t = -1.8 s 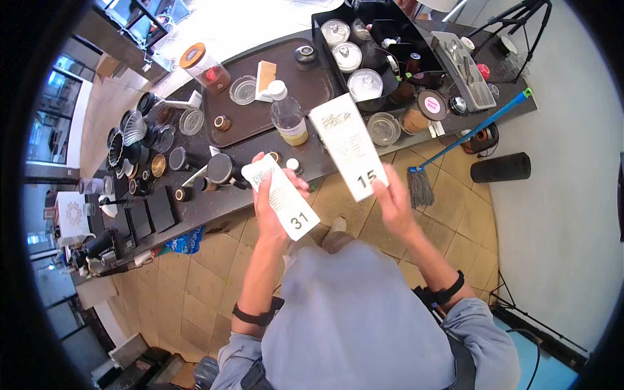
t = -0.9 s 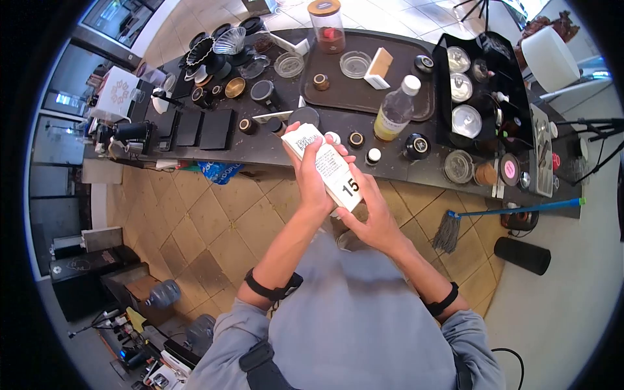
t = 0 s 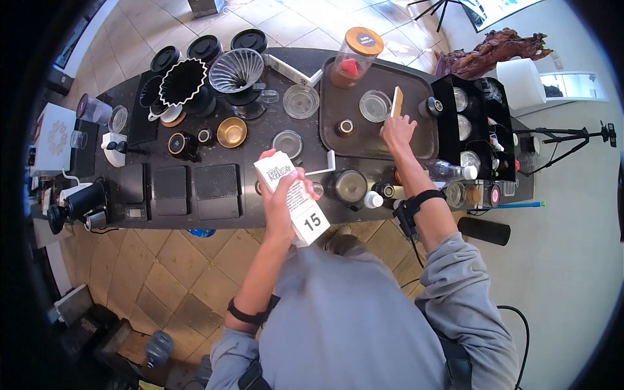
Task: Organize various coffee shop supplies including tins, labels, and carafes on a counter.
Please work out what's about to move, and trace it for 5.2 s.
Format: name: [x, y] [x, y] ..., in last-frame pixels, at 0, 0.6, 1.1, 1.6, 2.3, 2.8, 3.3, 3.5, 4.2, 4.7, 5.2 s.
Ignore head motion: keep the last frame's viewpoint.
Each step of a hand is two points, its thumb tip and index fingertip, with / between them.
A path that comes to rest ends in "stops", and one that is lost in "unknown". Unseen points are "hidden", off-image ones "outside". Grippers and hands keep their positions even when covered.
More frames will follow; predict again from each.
stack of white table number cards: [292, 199] [261, 175] [263, 176] [249, 182] [235, 200] [233, 194] [244, 197] [250, 201] [235, 213] [233, 196] [250, 254]
white number card 15: [293, 197] [263, 173] hidden hidden hidden hidden hidden hidden hidden hidden hidden
white number card 29: [397, 103] [409, 98] [267, 168] [251, 178] [234, 197] [232, 191] hidden hidden hidden hidden hidden
white number card 12: [320, 170] [320, 170] [320, 170] [320, 170] [299, 175] [260, 161] [248, 193] [252, 198] [238, 212] [235, 193] hidden
white number card 49: [291, 71] [291, 71] [291, 71] [291, 71] [291, 71] [291, 71] [291, 71] [291, 71] [289, 62] [272, 125] [258, 247]
left hand: [295, 171]/[277, 149] [253, 144]/[245, 126] [216, 145]/[239, 129] [229, 154]/[225, 147] [210, 173]/[208, 168] [200, 171]/[206, 161] [230, 169]/[221, 159] [228, 169]/[227, 163] [218, 188]/[216, 177] [210, 174]/[209, 160] [222, 231]/[209, 220]
right hand: [386, 126]/[391, 124] [412, 108]/[416, 115] [307, 181]/[303, 185] [268, 205]/[277, 162] [326, 171]/[326, 167] [287, 167]/[298, 171] [265, 191]/[264, 180] [285, 116]/[290, 114] [300, 69]/[305, 68] [297, 144]/[293, 145] [277, 252]/[265, 235]

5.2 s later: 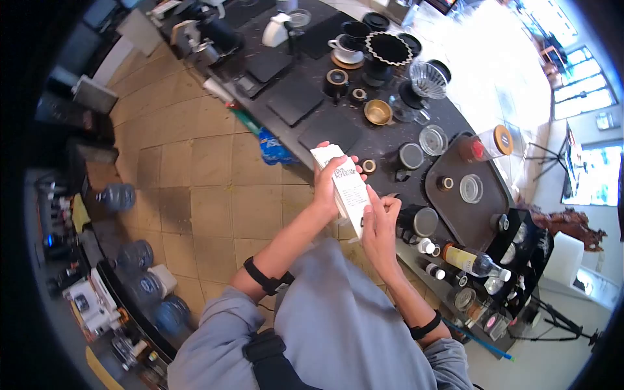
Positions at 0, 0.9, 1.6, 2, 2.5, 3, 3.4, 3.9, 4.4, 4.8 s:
stack of white table number cards: [343, 191] [206, 297] [119, 246] [97, 177] [99, 109] [113, 60] [163, 14] [173, 7] stops
white number card 49: [351, 193] [209, 292] [121, 241] [99, 173] [102, 106] [116, 58] [166, 12] [175, 8] stops
left hand: [344, 156]/[332, 141] [188, 282]/[184, 274] [110, 243]/[112, 238] [93, 176]/[98, 171] [98, 104]/[105, 102] [112, 60]/[119, 58] [129, 32]/[132, 32] [154, 7]/[158, 3] [161, 9]/[168, 3] [161, 9]/[168, 4]
right hand: [369, 207]/[370, 189] [218, 314]/[205, 282] [123, 256]/[119, 237] [95, 182]/[96, 169] [94, 110]/[101, 100] [109, 65]/[117, 54] [157, 17]/[171, 7] [168, 11]/[179, 3] [168, 10]/[176, 6] [166, 11]/[174, 7]

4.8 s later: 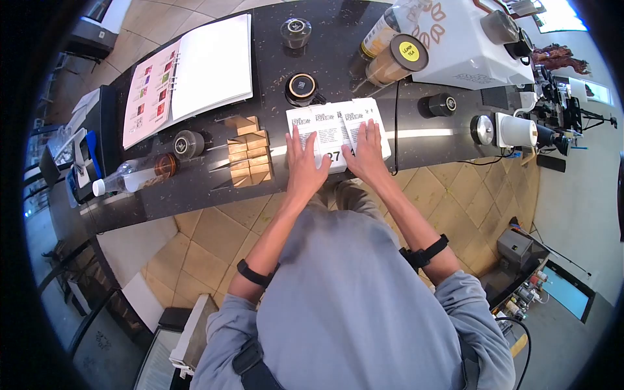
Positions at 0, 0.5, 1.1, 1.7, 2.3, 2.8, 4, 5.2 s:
left hand: [326, 155]/[313, 131] [360, 167]/[365, 139] [362, 164]/[372, 143] [365, 163]/[371, 144] [356, 158]/[348, 127] [322, 147]/[291, 126] [316, 142]/[288, 127] [353, 164]/[359, 140]
right hand: [345, 145]/[366, 122] [372, 134]/[383, 114] [379, 132]/[383, 118] [380, 132]/[386, 118] [380, 129]/[387, 113] [369, 127]/[384, 112] [367, 127]/[371, 121] [380, 134]/[379, 123]

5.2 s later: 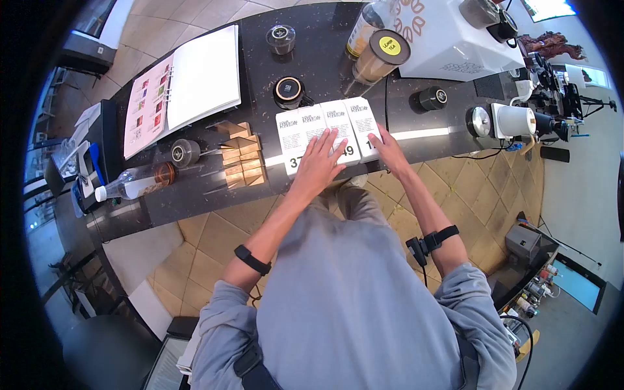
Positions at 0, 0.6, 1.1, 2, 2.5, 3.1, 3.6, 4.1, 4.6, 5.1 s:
white number card 12: [364, 128] [361, 127] [357, 125] [359, 121] [396, 151] hidden hidden hidden hidden hidden
left hand: [343, 163]/[346, 138] [341, 163]/[346, 135] [296, 141]/[283, 131] [301, 143]/[274, 132] [381, 167]/[378, 173] [486, 245]/[478, 245] [438, 197]/[431, 196] [483, 197]/[479, 197] [515, 220]/[511, 219] [530, 247]/[528, 246]
right hand: [369, 131]/[368, 121] [364, 130]/[371, 112] [360, 129]/[370, 110] [351, 128]/[368, 105] [438, 172]/[433, 180] [402, 291]/[399, 287] [432, 283]/[429, 282] [471, 275]/[468, 273] [489, 286]/[488, 285] [524, 308]/[526, 309]

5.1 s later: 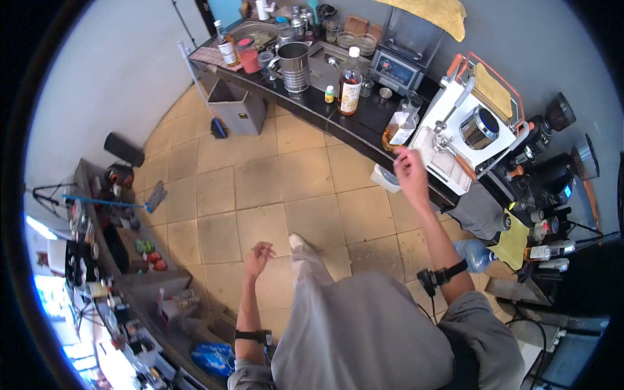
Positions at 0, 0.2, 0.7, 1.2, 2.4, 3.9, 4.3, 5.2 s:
large stainless steel pitcher: [293, 67] [293, 67] [293, 67] [296, 68] [306, 78] [293, 49] [284, 49] [272, 47]
left hand: [269, 243]/[271, 244] [265, 177]/[268, 177] [272, 66]/[267, 60] [284, 75]/[278, 80] [285, 51]/[292, 50] [268, 33]/[276, 28] [260, 35]/[267, 31] [249, 33]/[259, 35]
right hand: [397, 161]/[397, 150] [412, 109]/[423, 92] [348, 62]/[371, 48] [351, 61]/[359, 56] [293, 78]/[293, 84] [297, 43]/[300, 43] [288, 43]/[290, 42] [274, 38]/[279, 39]

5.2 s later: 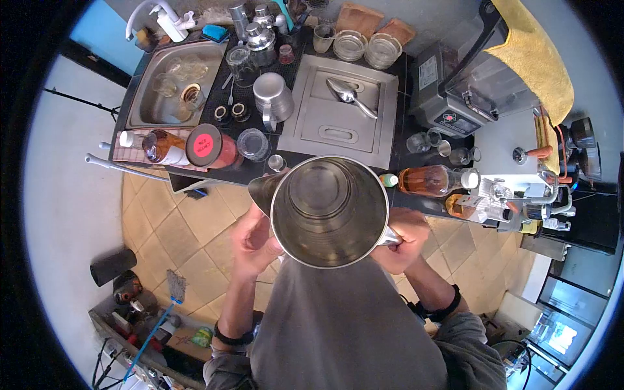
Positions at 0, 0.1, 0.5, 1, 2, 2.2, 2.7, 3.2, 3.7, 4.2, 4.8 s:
large stainless steel pitcher: [329, 210] [330, 210] [329, 210] [305, 209] [285, 217] [287, 218] [283, 218] [268, 222] [253, 232] [244, 239] [267, 226]
left hand: [285, 239]/[274, 186] [286, 239]/[275, 188] [287, 237]/[274, 182] [263, 236]/[253, 183] [243, 233]/[239, 216] [248, 250]/[242, 202] [244, 233]/[241, 215] [235, 238]/[231, 211] [222, 256]/[211, 219] [191, 249]/[190, 211] [227, 241]/[216, 210]
right hand: [363, 237]/[376, 237] [365, 238]/[378, 238] [366, 240]/[377, 238] [344, 243]/[352, 238] [323, 250]/[326, 245] [324, 251]/[330, 245] [318, 251]/[327, 248] [306, 254]/[309, 250] [290, 262]/[292, 258] [281, 276]/[291, 271] [303, 256]/[308, 249]

